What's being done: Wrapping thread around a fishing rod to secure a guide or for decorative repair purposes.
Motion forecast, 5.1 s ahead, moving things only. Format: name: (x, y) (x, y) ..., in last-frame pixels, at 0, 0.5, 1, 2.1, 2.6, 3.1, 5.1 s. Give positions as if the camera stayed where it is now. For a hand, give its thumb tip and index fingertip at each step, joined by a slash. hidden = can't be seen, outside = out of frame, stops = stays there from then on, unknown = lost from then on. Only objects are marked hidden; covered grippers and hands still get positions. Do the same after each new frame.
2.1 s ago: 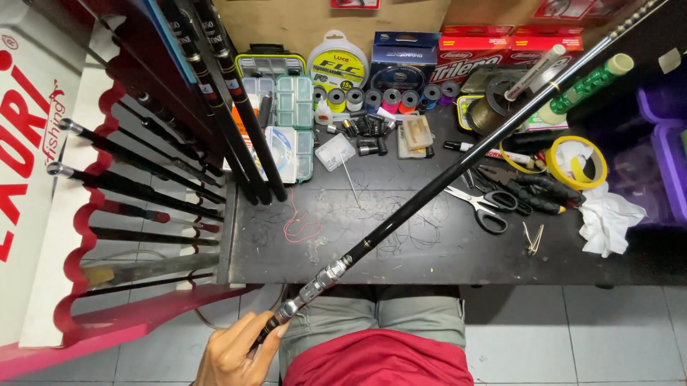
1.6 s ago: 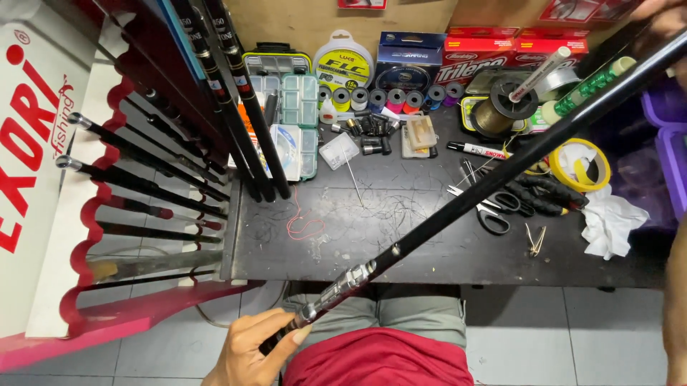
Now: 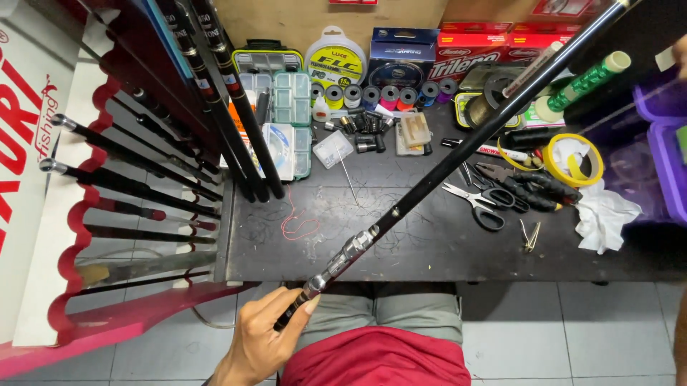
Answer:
black fishing rod with silver reel seat: (435, 177) (421, 205) (439, 208) (455, 161) (467, 161) (466, 156) (471, 247)
thin gold wrapping thread: hidden hidden hidden hidden (407, 270) (396, 291) (389, 267)
left hand: (312, 302)/(311, 302) (290, 327)/(287, 326) (292, 341)/(294, 344) (374, 273)/(366, 304) (383, 271)/(371, 293) (378, 263)/(370, 265) (316, 374)/(317, 383)

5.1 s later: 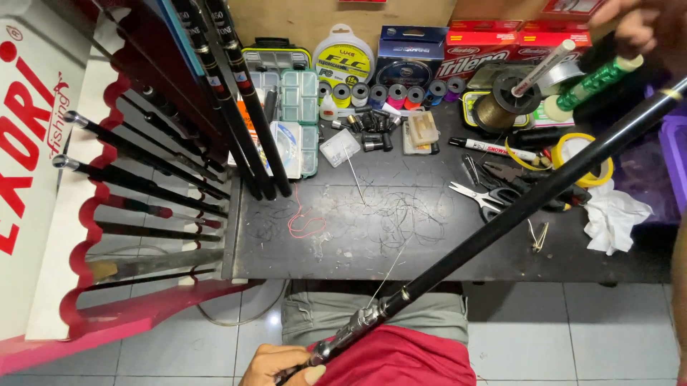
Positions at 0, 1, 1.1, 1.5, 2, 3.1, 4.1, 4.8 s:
black fishing rod with silver reel seat: (478, 243) (470, 158) (471, 153) (471, 150) (481, 151) (454, 141) (446, 136) (466, 140)
thin gold wrapping thread: (395, 263) (405, 259) (406, 259) (415, 261) (422, 268) (435, 259) (449, 261) (451, 266)
left hand: (322, 368)/(323, 377) (390, 263)/(401, 293) (390, 259)/(400, 289) (393, 251)/(407, 281) (398, 253)/(412, 283) (381, 244)/(390, 267) (375, 238)/(391, 268) (387, 258)/(406, 250)

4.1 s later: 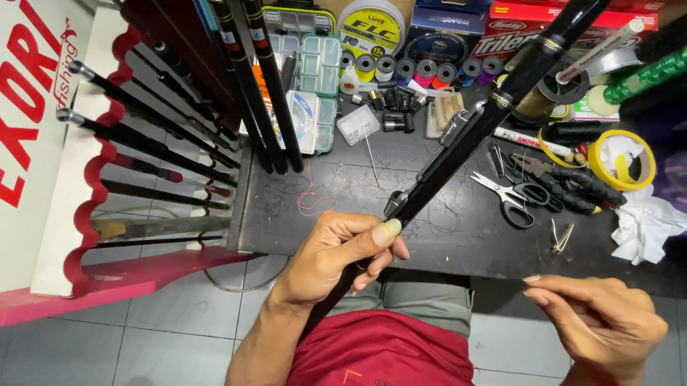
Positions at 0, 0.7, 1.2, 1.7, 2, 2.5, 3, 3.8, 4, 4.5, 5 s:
black fishing rod with silver reel seat: (484, 122) (506, 128) (529, 139) (545, 137) (544, 135) (542, 132) (539, 132) (553, 144) (556, 148) (562, 151) (554, 151)
thin gold wrapping thread: (467, 258) (468, 264) (469, 269) stops
left hand: (391, 228)/(404, 261) (402, 251)/(422, 243) (416, 274)/(407, 265) (422, 259)/(403, 239) (428, 264)/(419, 245) (425, 250)/(410, 230) (428, 258)/(412, 241) (437, 272)/(428, 251) (437, 269)/(424, 256) (439, 277)/(432, 261) (429, 268)/(420, 240)
right hand: (527, 285)/(541, 277) (522, 283)/(533, 273) (517, 285)/(527, 273) (515, 284)/(525, 273) (515, 283)/(526, 272) (513, 294)/(524, 284) (520, 291)/(534, 284) (515, 289)/(529, 280) (518, 288)/(532, 281) (510, 287)/(523, 279) (510, 283)/(519, 276)

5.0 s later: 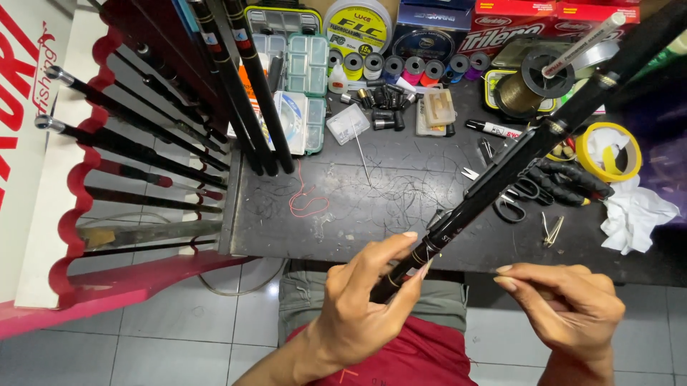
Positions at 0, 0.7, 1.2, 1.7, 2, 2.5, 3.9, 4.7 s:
black fishing rod with silver reel seat: (539, 145) (529, 139) (532, 140) (509, 137) (502, 134) (499, 133) (525, 128) (531, 129)
thin gold wrapping thread: (465, 267) (472, 268) (464, 258) (441, 248) (426, 251) (420, 250) (442, 239) (450, 271)
left hand: (420, 265)/(409, 238) (419, 259)/(421, 241) (403, 253)/(422, 247) (389, 257)/(400, 253) (385, 259)/(394, 252) (389, 258)/(394, 250) (395, 246)/(413, 243) (411, 269)/(404, 245)
right hand: (501, 277)/(510, 270) (514, 283)/(527, 280) (497, 266)/(506, 263) (475, 265)/(454, 224) (436, 266)/(421, 234) (446, 250)/(439, 255) (471, 241)/(466, 239) (483, 259)/(492, 180)

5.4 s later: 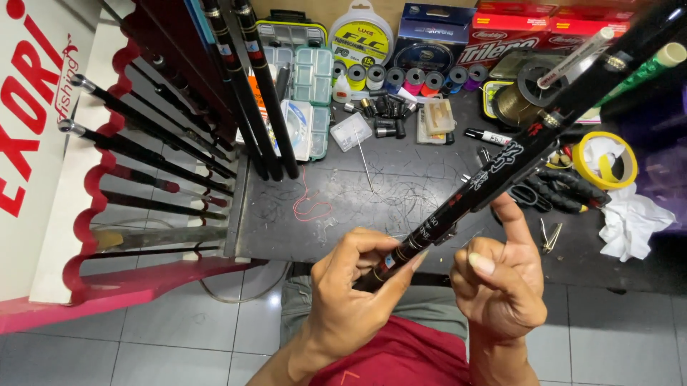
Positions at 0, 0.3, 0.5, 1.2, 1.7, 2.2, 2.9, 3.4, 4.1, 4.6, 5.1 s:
black fishing rod with silver reel seat: (531, 142) (533, 139) (532, 137) (544, 145) (537, 143) (542, 145) (523, 128) (524, 132) (526, 134) (517, 132) (529, 141)
thin gold wrapping thread: (442, 262) (476, 238) (478, 236) (484, 234) (482, 234) (483, 230) (475, 234) (480, 232) (476, 232) (472, 235) (470, 235)
left hand: (420, 262)/(396, 245) (422, 274)/(409, 250) (422, 270)/(414, 247) (433, 265)/(421, 247) (427, 266)/(423, 246) (428, 254)/(412, 235) (423, 244)/(400, 228) (424, 253)/(404, 235) (422, 258)/(408, 240) (421, 261)/(414, 239) (426, 271)/(412, 249)
right hand: (482, 260)/(493, 188) (487, 260)/(498, 189) (488, 263)/(498, 190) (494, 260)/(507, 191) (491, 257)/(505, 188) (489, 251)/(508, 189) (490, 251)/(504, 184) (488, 249)/(504, 178) (485, 249)/(498, 181) (480, 251)/(490, 184) (477, 251)/(487, 186)

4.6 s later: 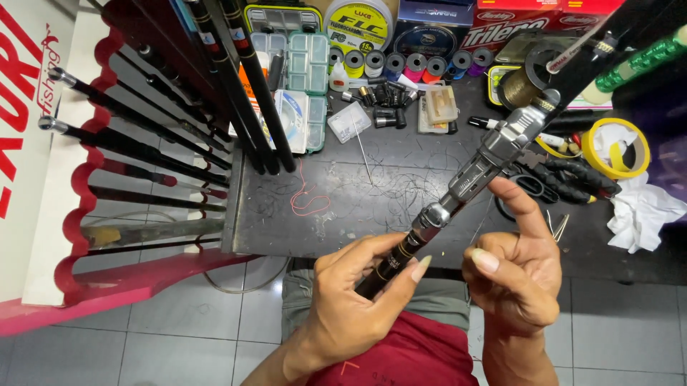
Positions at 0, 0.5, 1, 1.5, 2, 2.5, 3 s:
black fishing rod with silver reel seat: (524, 127) (537, 136) (539, 138) (536, 139) (501, 128) (465, 126) (480, 137)
thin gold wrapping thread: (474, 235) (472, 235) (468, 234) (468, 234) (478, 217) (485, 221) (426, 237)
left hand: (420, 265)/(413, 241) (426, 274)/(411, 251) (421, 262)/(408, 237) (421, 262)/(423, 241) (398, 255)/(395, 238) (375, 257)/(368, 241) (376, 259)/(373, 246)
right hand: (483, 253)/(494, 180) (479, 253)/(491, 183) (475, 254)/(491, 185) (471, 250)/(487, 185) (450, 256)/(439, 257) (440, 265)/(422, 256) (461, 227)/(459, 208)

